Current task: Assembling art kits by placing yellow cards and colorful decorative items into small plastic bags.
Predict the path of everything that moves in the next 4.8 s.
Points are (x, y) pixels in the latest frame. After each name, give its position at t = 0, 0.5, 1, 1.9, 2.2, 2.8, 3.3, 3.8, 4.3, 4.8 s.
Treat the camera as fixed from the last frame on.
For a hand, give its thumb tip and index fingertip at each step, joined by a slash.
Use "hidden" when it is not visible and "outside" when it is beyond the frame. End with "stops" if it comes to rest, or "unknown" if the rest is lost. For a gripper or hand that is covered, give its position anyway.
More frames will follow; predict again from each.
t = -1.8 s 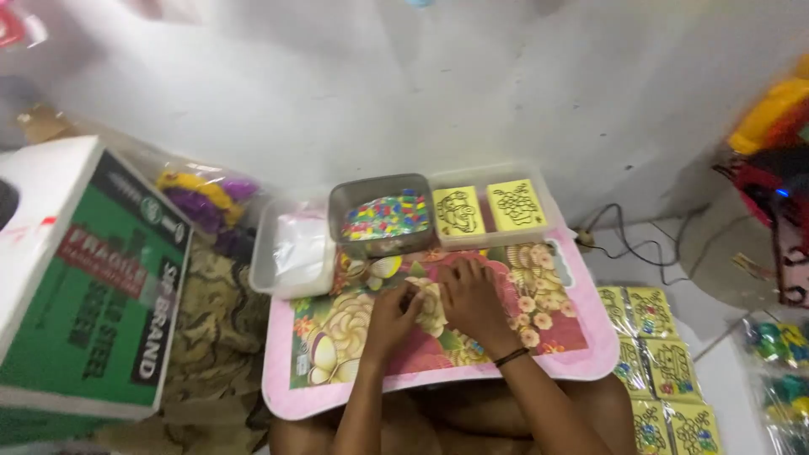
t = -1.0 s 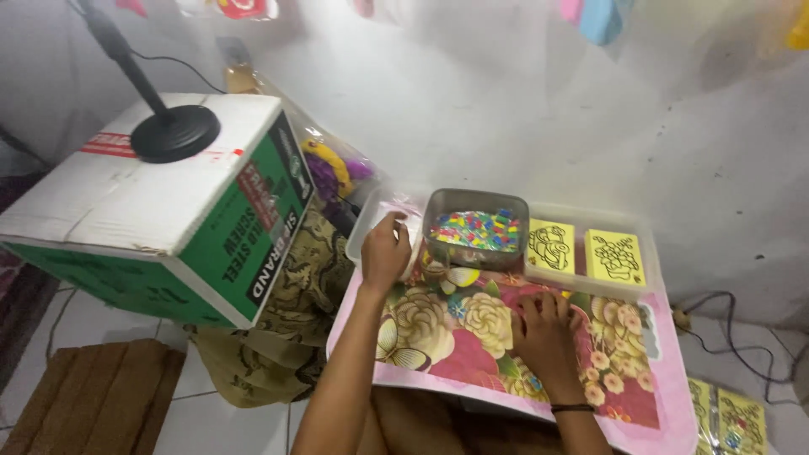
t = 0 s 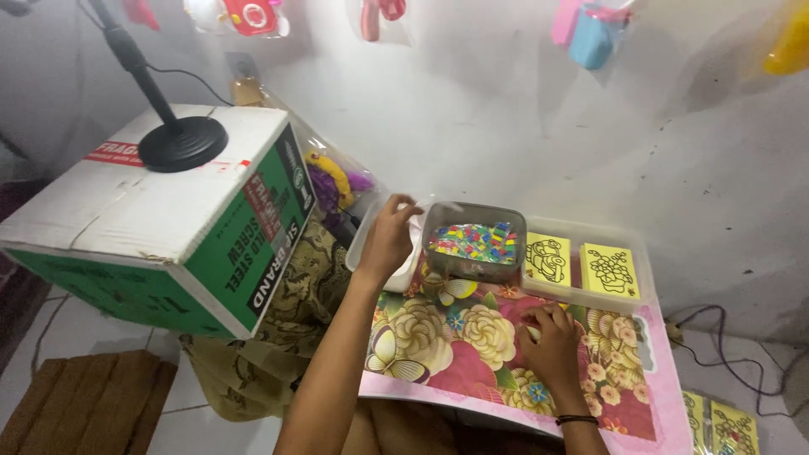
small clear plastic bag: (430, 215) (522, 268) (528, 320) (518, 342) (511, 356) (516, 332) (517, 315) (506, 324) stops
left hand: (403, 227)/(420, 215) (495, 274)/(517, 274) (497, 315)/(525, 328) (494, 315)/(531, 315) (503, 321)/(535, 328) (494, 322)/(503, 314) (492, 329)/(492, 302) (485, 318)/(481, 306) stops
right hand: (521, 329)/(524, 319) (578, 317)/(561, 337) (539, 328)/(560, 286) (534, 333)/(521, 314) (533, 339)/(517, 333) (549, 327)/(554, 327) (552, 322)/(557, 323) (543, 328)/(538, 323) (562, 322)/(546, 330) (547, 330)/(528, 334)

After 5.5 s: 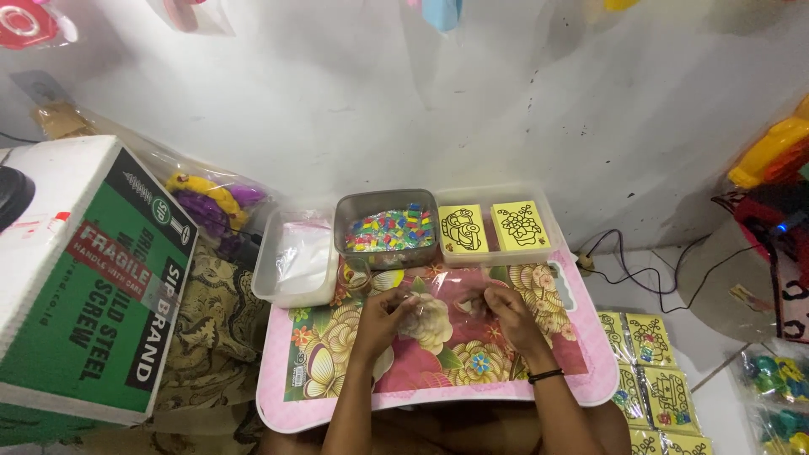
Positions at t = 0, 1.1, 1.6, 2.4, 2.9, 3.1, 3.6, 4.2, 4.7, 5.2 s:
yellow card with flower drawing: (520, 226) (520, 226) (520, 226) (501, 211) (512, 211) (520, 237) (503, 271) (504, 286) (505, 289) (495, 300)
left hand: (418, 300)/(420, 303) (408, 296)/(417, 298) (410, 299)/(416, 305) (403, 299)/(413, 300) (404, 298)/(412, 301) (404, 298)/(411, 301) (403, 296)/(409, 298) (402, 298)/(410, 302) (403, 298)/(410, 298) (409, 300)/(415, 297)
right hand: (488, 290)/(468, 300) (489, 291)/(480, 269) (521, 275)/(528, 255) (502, 227)/(514, 224) (501, 218)/(518, 222) (525, 214)/(524, 217) (544, 280)/(523, 263) (515, 292)/(544, 263) (518, 291)/(539, 264) (506, 299)/(517, 270)

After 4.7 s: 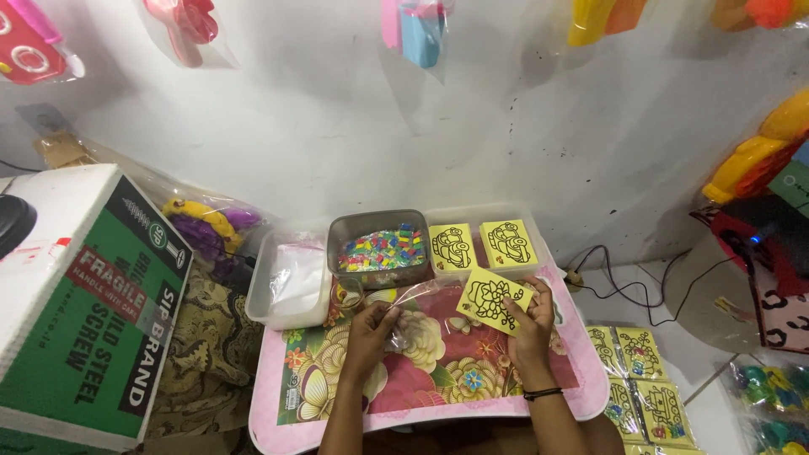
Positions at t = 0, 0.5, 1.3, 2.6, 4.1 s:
small clear plastic bag: (425, 316) (428, 316) (443, 318) (434, 319) (446, 316)
yellow card with flower drawing: (494, 301) (485, 312) (453, 316) (417, 319) (430, 315)
left hand: (396, 312)/(403, 312) (401, 314)/(407, 311) (412, 328)/(414, 311) (411, 322)/(408, 313) (405, 313)/(413, 313)
right hand: (507, 303)/(526, 276) (495, 311)/(506, 282) (479, 315)/(487, 303) (467, 327)/(457, 315) (476, 327)/(467, 310)

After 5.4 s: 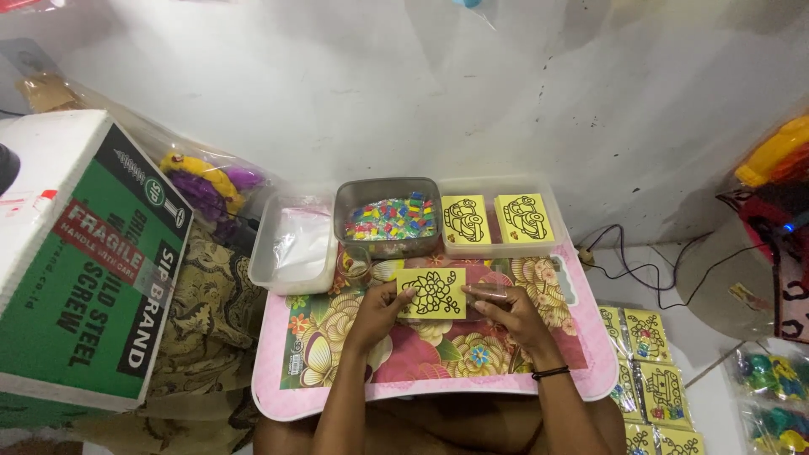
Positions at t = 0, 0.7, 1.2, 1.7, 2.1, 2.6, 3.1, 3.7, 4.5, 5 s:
small clear plastic bag: (449, 294) (440, 279) (441, 279) (463, 276) (456, 310) (447, 300) (447, 301) (448, 301) (449, 320) (456, 299)
yellow card with flower drawing: (431, 293) (425, 282) (426, 282) (450, 277) (454, 324) (448, 310) (449, 311) (449, 312) (446, 336) (443, 308)
left hand: (414, 289)/(417, 299) (412, 282)/(415, 300) (412, 280)/(420, 293) (415, 293)/(424, 286) (420, 298)/(430, 292) (426, 301)/(426, 305) (424, 302)/(424, 305) (424, 302)/(425, 303) (428, 318)/(434, 287) (428, 312)/(426, 318)
right hand: (480, 306)/(471, 290) (480, 286)/(472, 286) (469, 305)/(496, 248) (486, 294)/(505, 247) (483, 300)/(493, 253) (479, 296)/(472, 284) (476, 299)/(470, 290) (476, 297)/(472, 291) (477, 293)/(472, 284) (490, 283)/(488, 278)

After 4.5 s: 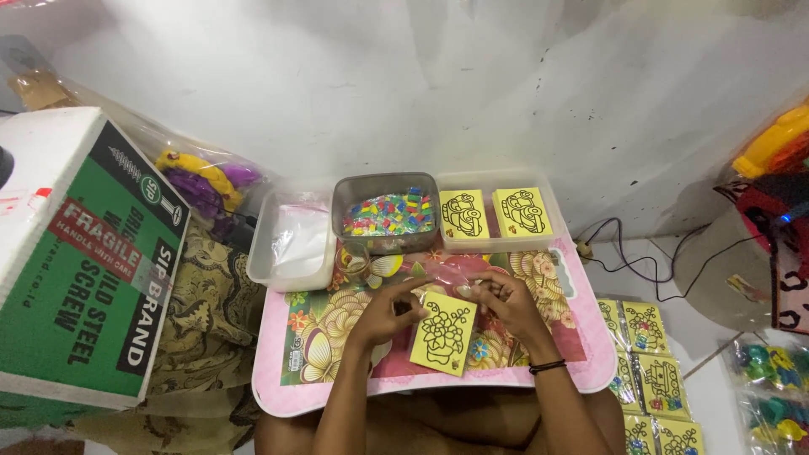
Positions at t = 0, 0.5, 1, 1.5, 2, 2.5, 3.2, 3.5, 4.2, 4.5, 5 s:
small clear plastic bag: (446, 316) (454, 296) (442, 283) (437, 280) (446, 292) (447, 287) stops
yellow card with flower drawing: (444, 332) (441, 305) (428, 286) (424, 282) (430, 293) (432, 289) stops
left hand: (425, 315)/(431, 284) (425, 308)/(423, 314) (408, 284)/(412, 281) (406, 280)/(407, 279) (413, 288)/(416, 286) stops
right hand: (475, 289)/(470, 280) (487, 279)/(485, 274) (487, 276)/(484, 281) (487, 280)/(486, 278) (477, 296)/(467, 283) (475, 298)/(468, 274) (483, 284)/(473, 283) (483, 281)/(473, 279) (484, 281)/(471, 282) (483, 280)/(472, 283) (505, 273)/(489, 279)

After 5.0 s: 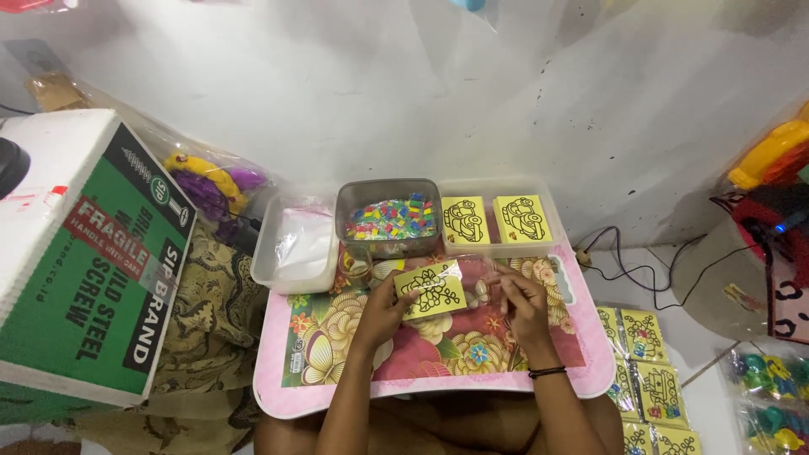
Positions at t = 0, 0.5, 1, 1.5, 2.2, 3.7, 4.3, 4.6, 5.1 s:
small clear plastic bag: (446, 287) (443, 287) (443, 282) (436, 293) (428, 294) (438, 281) stops
right hand: (506, 277)/(491, 284) (513, 277)/(486, 283) (540, 277)/(540, 260) (378, 269)/(357, 251) (368, 266)/(365, 265) (514, 268)/(510, 267) (521, 277)/(515, 271) (514, 278)/(514, 278) (511, 281)/(512, 279)

